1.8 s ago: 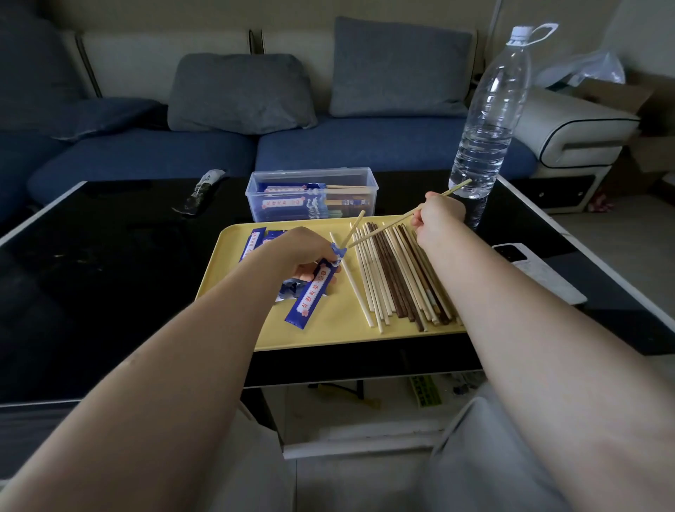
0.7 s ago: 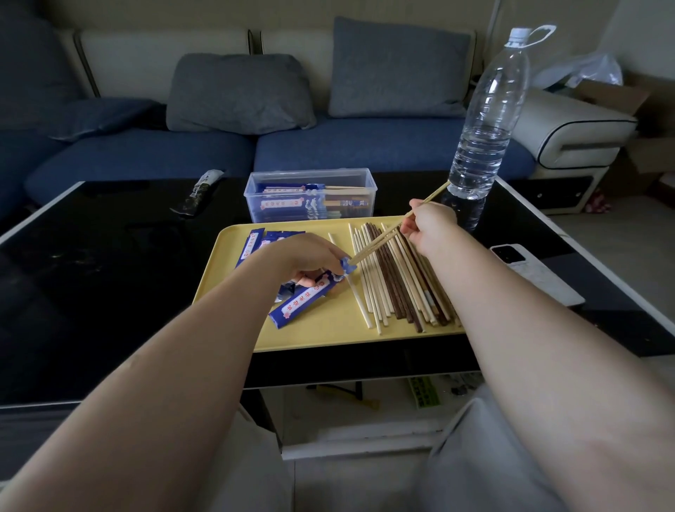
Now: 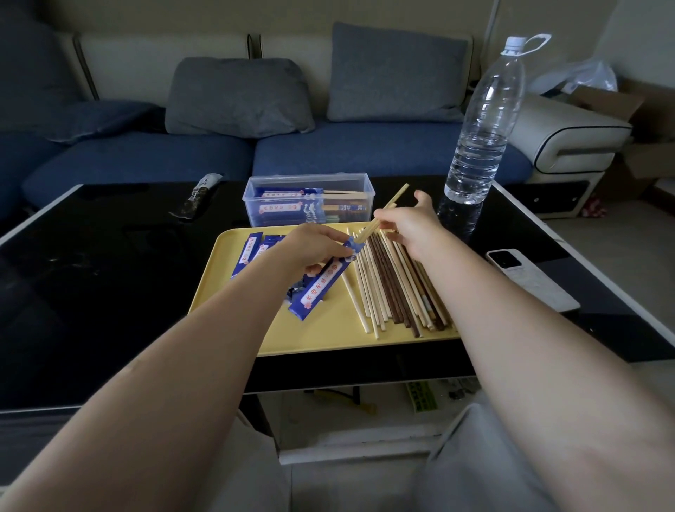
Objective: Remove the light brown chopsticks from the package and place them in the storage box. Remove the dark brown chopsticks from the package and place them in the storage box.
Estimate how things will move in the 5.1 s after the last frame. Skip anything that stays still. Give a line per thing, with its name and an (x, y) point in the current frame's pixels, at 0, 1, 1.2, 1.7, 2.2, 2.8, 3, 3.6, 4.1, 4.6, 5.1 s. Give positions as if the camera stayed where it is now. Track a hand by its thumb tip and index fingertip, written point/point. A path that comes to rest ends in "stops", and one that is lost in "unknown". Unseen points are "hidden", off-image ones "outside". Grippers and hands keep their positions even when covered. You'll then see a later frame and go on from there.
blue paper chopstick sleeve: (324, 280) (303, 180) (292, 191) (286, 188) (286, 188) hidden hidden hidden hidden hidden hidden
light brown chopstick: (361, 238) (334, 175) (323, 187) hidden hidden hidden hidden hidden hidden hidden hidden
light brown chopstick: (370, 228) (338, 173) (327, 186) hidden hidden hidden hidden hidden hidden hidden hidden
blue paper chopstick sleeve: hidden (313, 275) (313, 275) (313, 275) (312, 265) (326, 212) (323, 235) (300, 252) (306, 275) (319, 284) (313, 290)
light brown chopstick: (349, 287) (349, 287) (349, 287) (349, 287) (349, 287) (349, 287) (349, 287) (346, 277) (357, 226) (382, 205) (394, 198)
left hand: (352, 249)/(348, 241) (308, 204)/(296, 166) (306, 221)/(301, 186) (298, 231)/(295, 228) (294, 259)/(296, 265) (334, 220)/(324, 191) (328, 228)/(317, 234) (322, 238)/(312, 247) (320, 245)/(318, 249) (331, 254)/(330, 251) (343, 269)/(343, 257)
right hand: (375, 217)/(412, 194) (371, 167)/(374, 170) (356, 180)/(358, 183) (312, 254)/(315, 247) (312, 290)/(315, 277) (355, 209)/(348, 214) (359, 224)/(353, 232) (337, 270)/(347, 279) (356, 223)/(345, 219) (386, 189)/(377, 193) (404, 184)/(400, 183)

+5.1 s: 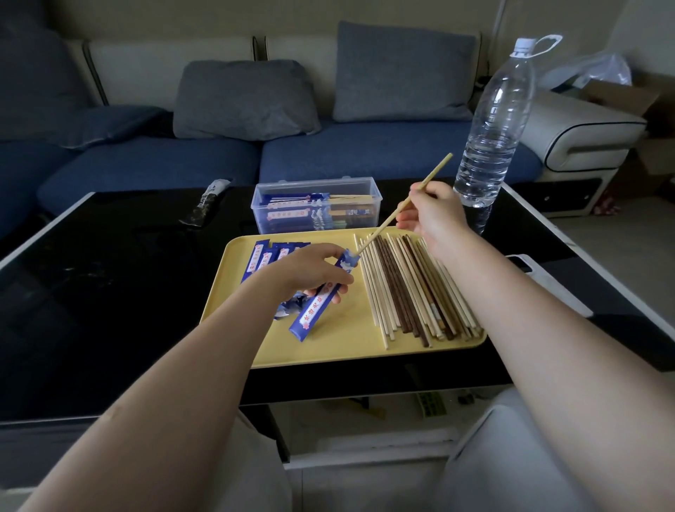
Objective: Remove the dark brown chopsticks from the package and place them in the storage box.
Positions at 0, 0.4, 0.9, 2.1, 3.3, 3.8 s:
blue paper chopstick sleeve: (322, 298) (321, 294) (318, 302) (317, 297) (325, 305) (337, 299)
light brown chopstick: (402, 206) (358, 245) (344, 253) (331, 241) (361, 253) (368, 252)
light brown chopstick: (372, 290) (372, 290) (372, 290) (371, 239) (411, 209) (382, 236)
left hand: (351, 279)/(351, 267) (352, 273)/(350, 260) (342, 275)/(334, 272) (335, 266)/(327, 266) (348, 277)/(353, 272) (359, 272)/(365, 264)
right hand: (412, 193)/(408, 191) (372, 215)/(378, 214) (366, 281)/(379, 284) (371, 233)/(360, 235) (428, 191)/(421, 185) (389, 220)/(398, 203)

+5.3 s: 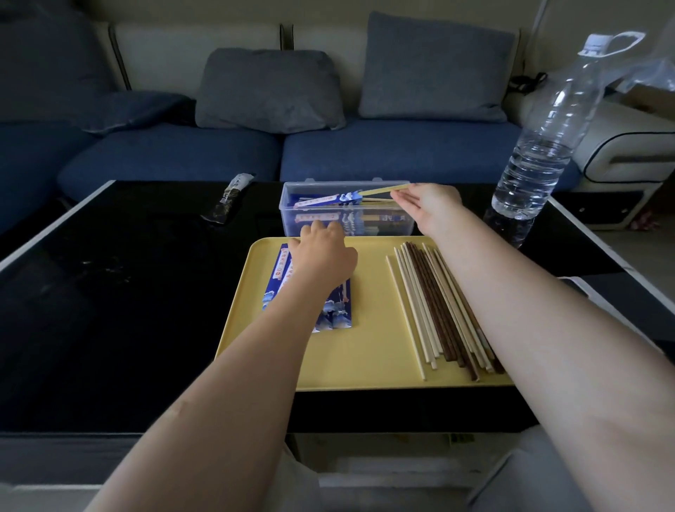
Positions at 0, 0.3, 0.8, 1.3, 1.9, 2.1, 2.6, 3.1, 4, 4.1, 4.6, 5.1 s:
blue paper chopstick sleeve: (344, 301) (344, 301) (344, 301) (353, 277) (363, 248) (366, 262) (337, 304) (355, 323) (349, 332) (349, 333) (369, 320) (373, 315)
light brown chopstick: (405, 316) (405, 316) (405, 316) (405, 316) (405, 316) (405, 316) (398, 309) (398, 243) (433, 221) (435, 223) (397, 252) (406, 258)
left hand: (343, 248)/(339, 231) (343, 252)/(339, 240) (332, 257)/(335, 259) (332, 286)/(331, 286) (373, 261)/(374, 220) (378, 262)/(366, 255) (375, 281)/(357, 282) (376, 290)/(370, 293) (384, 304)/(376, 306) (384, 304)/(379, 305) (396, 286)/(394, 289) (404, 282)/(400, 288)
right hand: (404, 195)/(405, 189) (406, 205)/(406, 198) (338, 323)/(362, 314) (350, 303)/(373, 303) (386, 251)/(386, 251) (397, 254)/(390, 267) (391, 307)/(405, 309) (404, 247)/(396, 242) (436, 211)/(431, 212) (437, 213)/(433, 214) (392, 244)/(388, 258) (406, 240)/(402, 248)

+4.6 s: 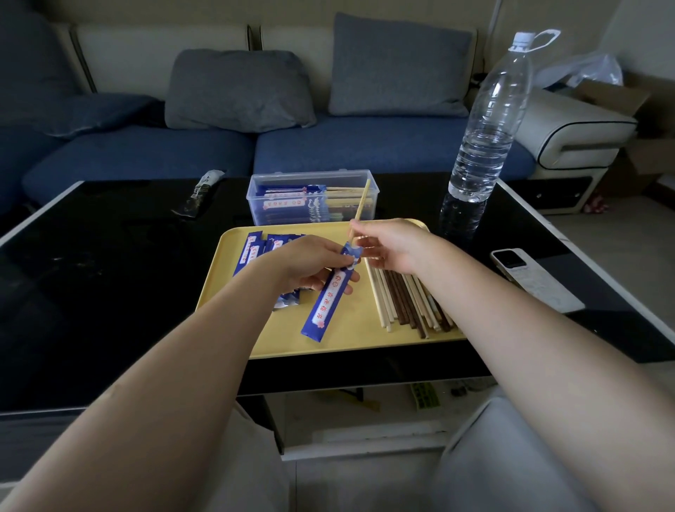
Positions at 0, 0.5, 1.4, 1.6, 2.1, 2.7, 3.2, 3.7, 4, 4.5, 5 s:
blue paper chopstick sleeve: (331, 293) (334, 288) (319, 295) (317, 293) (316, 296) (319, 294) (315, 293) (317, 287) (320, 284) (315, 281) (313, 256)
light brown chopstick: (353, 230) (360, 234) (334, 244) (333, 242) (336, 244) (360, 244) (358, 247) (359, 245) (357, 237) (355, 239) (341, 235)
light brown chopstick: (376, 290) (376, 290) (361, 279) (359, 265) (371, 168) (407, 205) (404, 206) (403, 209) (371, 223) (359, 237) (346, 235)
left hand: (353, 260)/(353, 264) (359, 255)/(357, 262) (337, 259)/(331, 265) (334, 259)/(328, 264) (334, 263)/(325, 263) (349, 267)/(348, 268) (347, 268)/(347, 269) (352, 260)/(353, 263) (348, 254)/(353, 252) (345, 245)/(349, 253) (324, 241)/(329, 254)
right hand: (349, 223)/(347, 236) (361, 219)/(358, 227) (357, 277)/(365, 270) (354, 260)/(362, 266) (371, 187)/(368, 179) (416, 194)/(413, 194) (413, 196)/(410, 195) (410, 198)/(408, 197) (367, 225)/(366, 224) (370, 220)/(368, 226) (381, 210)/(377, 211)

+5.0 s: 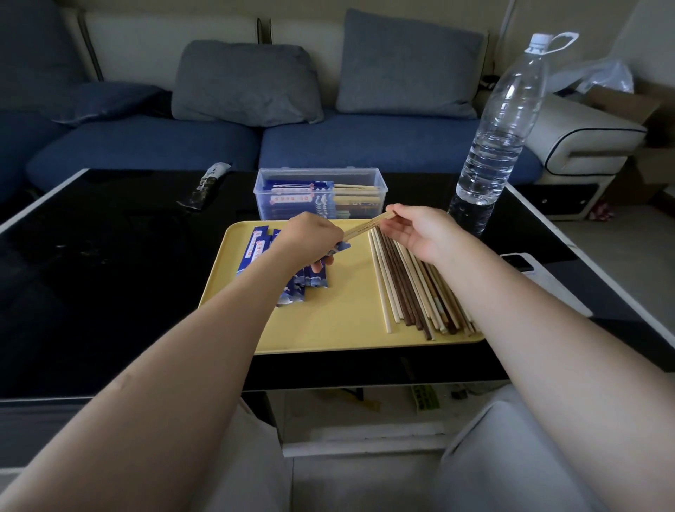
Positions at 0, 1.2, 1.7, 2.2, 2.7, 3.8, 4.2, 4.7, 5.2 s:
blue paper chopstick sleeve: (320, 253) (296, 180) (297, 185) (297, 185) hidden hidden hidden hidden hidden
light brown chopstick: (352, 232) (333, 172) hidden hidden hidden hidden hidden hidden hidden
light brown chopstick: (355, 233) (336, 170) hidden hidden hidden hidden hidden hidden hidden
blue paper chopstick sleeve: (319, 274) (319, 274) (319, 274) (321, 254) (342, 226) (327, 260) (308, 274) (313, 266) (319, 265)
light brown chopstick: hidden (386, 289) (386, 289) (386, 289) (386, 289) (375, 255) (383, 236) (405, 184) (399, 202)
left hand: (332, 238)/(336, 252) (283, 222)/(282, 228) (295, 251)/(287, 246) (300, 264)/(295, 252) (361, 231)/(351, 197) (346, 252)/(340, 260) (340, 251)/(332, 256) (340, 263)/(325, 261) (353, 259)/(337, 263)
right hand: (390, 209)/(386, 210) (373, 176)/(368, 173) (309, 287)/(310, 255) (327, 276)/(334, 277) (370, 220)/(367, 227) (381, 264)/(381, 272) (381, 223)/(368, 227) (401, 181)/(389, 186) (403, 195)/(397, 195)

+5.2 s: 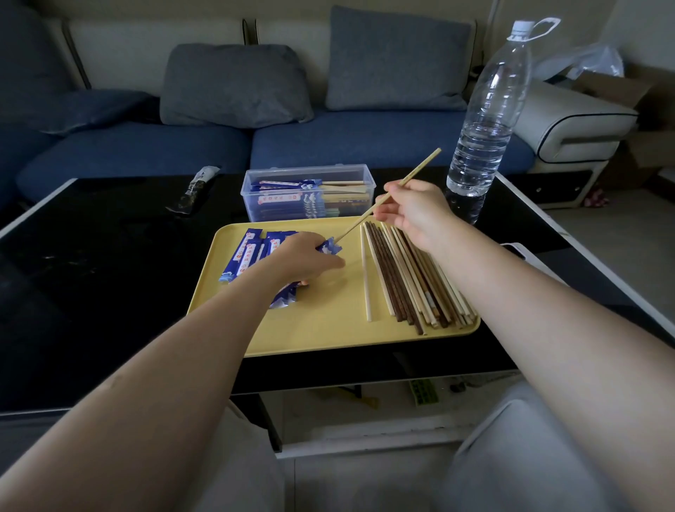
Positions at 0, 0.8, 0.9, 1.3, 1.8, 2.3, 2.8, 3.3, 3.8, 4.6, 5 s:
blue paper chopstick sleeve: (308, 264) (315, 270) (316, 275) (319, 281) (306, 272) (284, 267) (282, 273) (287, 276) (298, 272) (301, 273) (300, 259)
light brown chopstick: (384, 197) (348, 220) (345, 224) (326, 230) (304, 223) (292, 218) (306, 223) (314, 228) (335, 230) (339, 227) (332, 229)
light brown chopstick: (365, 273) (365, 273) (365, 273) (356, 277) (333, 273) (332, 232) (340, 207) (376, 199) (385, 203) (340, 228) (331, 231)
left hand: (342, 256)/(327, 262) (340, 236)/(340, 242) (338, 243)/(335, 247) (333, 246)/(317, 251) (313, 239)/(296, 247) (301, 233)/(294, 242) (299, 247)/(301, 254) (304, 250)/(305, 261) (318, 247)/(319, 252) (330, 238)/(334, 246) (310, 232)/(317, 242)
right hand: (390, 190)/(383, 190) (355, 221)/(350, 225) (370, 235)/(357, 239) (364, 269)/(358, 261) (336, 279)/(327, 269) (344, 239)/(332, 228) (361, 200)/(349, 199) (383, 188)/(377, 191) (391, 195)/(388, 194) (361, 209)/(358, 213) (368, 207)/(366, 204)

